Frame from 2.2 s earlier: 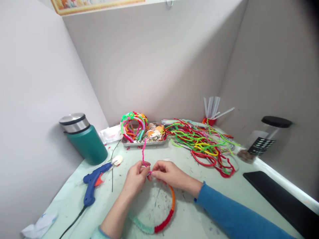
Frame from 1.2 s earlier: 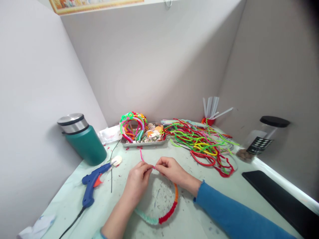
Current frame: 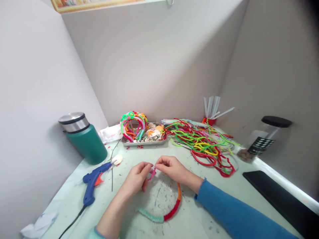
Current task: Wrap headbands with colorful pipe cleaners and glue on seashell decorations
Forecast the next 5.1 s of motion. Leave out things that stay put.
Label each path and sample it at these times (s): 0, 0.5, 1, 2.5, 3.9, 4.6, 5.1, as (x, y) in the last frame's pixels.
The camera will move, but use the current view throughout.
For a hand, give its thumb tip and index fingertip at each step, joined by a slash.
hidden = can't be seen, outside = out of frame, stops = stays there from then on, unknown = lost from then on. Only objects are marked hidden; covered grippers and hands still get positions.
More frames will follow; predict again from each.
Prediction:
headband wrapped in mint, red and orange pipe cleaners: (172, 212) (174, 212) (174, 211) (169, 217) (166, 213) stops
pink pipe cleaner: (152, 175) (155, 176) (155, 177) (139, 166) (154, 166) (146, 179) (151, 183)
left hand: (154, 165)/(155, 170) (152, 175)/(155, 174) (153, 172)/(155, 172) (153, 165)/(149, 175) (153, 167)/(158, 167) (155, 167)/(154, 166) (153, 172)/(154, 169)

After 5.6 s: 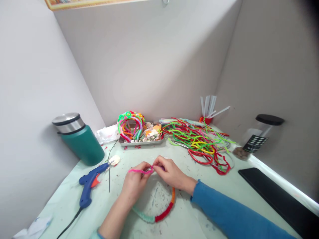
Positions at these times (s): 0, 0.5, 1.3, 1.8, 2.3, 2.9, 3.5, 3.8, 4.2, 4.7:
pink pipe cleaner: (143, 171) (142, 161) (142, 160) (143, 161) (144, 160) (146, 161) (147, 160) (147, 160) (149, 160) (152, 164)
left hand: (152, 169)/(153, 171) (150, 167)/(150, 169) (149, 167)/(148, 170) (149, 168)/(148, 176) (150, 167)/(150, 174) (151, 166)/(149, 179) (148, 166)/(147, 165) (145, 164)/(143, 162) (148, 168)/(152, 163) (148, 166)/(152, 166)

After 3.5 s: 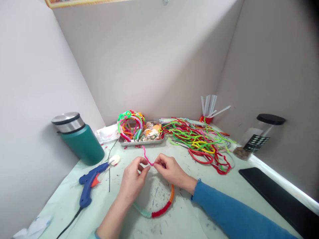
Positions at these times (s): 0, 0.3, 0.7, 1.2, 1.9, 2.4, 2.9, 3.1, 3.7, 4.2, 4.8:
headband wrapped in mint, red and orange pipe cleaners: (163, 210) (163, 210) (162, 209) (162, 210) (162, 211) (164, 212) (165, 215) (165, 217) (164, 216) stops
pink pipe cleaner: (148, 159) (148, 159) (149, 159) (152, 164) (155, 179) (154, 174) (157, 169) (155, 164) (144, 162) (147, 160) (146, 161)
left hand: (148, 166)/(148, 165) (145, 163)/(143, 161) (148, 167)/(152, 162) (148, 166)/(152, 165) (150, 166)/(148, 175) (149, 170)/(151, 171) (150, 168)/(150, 171) (151, 168)/(150, 172) (149, 164)/(148, 176) (150, 168)/(151, 172) (151, 169)/(150, 174)

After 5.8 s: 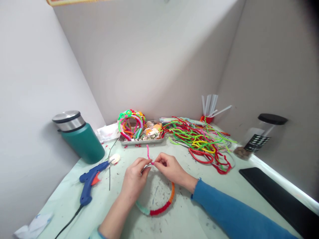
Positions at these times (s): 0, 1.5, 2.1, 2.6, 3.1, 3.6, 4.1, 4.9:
headband wrapped in mint, red and orange pipe cleaners: (161, 210) (162, 209) (161, 211) (163, 218) (163, 217) (162, 213) (165, 206) (164, 206)
pink pipe cleaner: (149, 157) (151, 175) (151, 175) (146, 167) (143, 165) (144, 165) (146, 159) (149, 166)
left hand: (149, 167)/(153, 162) (151, 170)/(152, 164) (150, 168)/(154, 167) (153, 167)/(150, 176) (150, 163)/(149, 177) (145, 160)/(145, 171) (147, 167)/(152, 162) (150, 165)/(152, 162)

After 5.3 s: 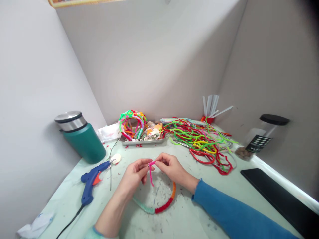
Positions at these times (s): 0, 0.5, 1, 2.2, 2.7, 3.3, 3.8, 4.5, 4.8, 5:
headband wrapped in mint, red and orange pipe cleaners: (165, 206) (165, 211) (166, 211) (163, 208) (164, 209) (164, 209) (164, 210) (163, 210) (165, 211) (165, 214)
pink pipe cleaner: (151, 171) (153, 174) (148, 167) (150, 160) (153, 163) (153, 167) (153, 168) (153, 168) (148, 164) (146, 166)
left hand: (153, 167)/(153, 162) (149, 171)/(153, 168) (152, 167)/(153, 170) (149, 167)/(152, 163) (150, 166)/(155, 163) (153, 167)/(155, 164) (149, 171)/(153, 165) (150, 169)/(153, 166) (152, 165)/(151, 172) (152, 165)/(149, 175)

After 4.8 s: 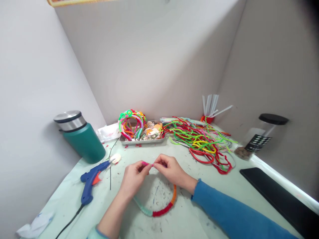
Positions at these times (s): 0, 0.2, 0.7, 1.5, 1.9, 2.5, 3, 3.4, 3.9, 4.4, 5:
left hand: (152, 164)/(150, 172) (152, 165)/(148, 175) (149, 162)/(150, 166) (149, 166)/(153, 164) (150, 166)/(153, 167) (150, 171)/(153, 164) (151, 169)/(152, 167) (152, 165)/(149, 174) (149, 166)/(148, 165) (148, 167)/(152, 161) (149, 166)/(154, 165)

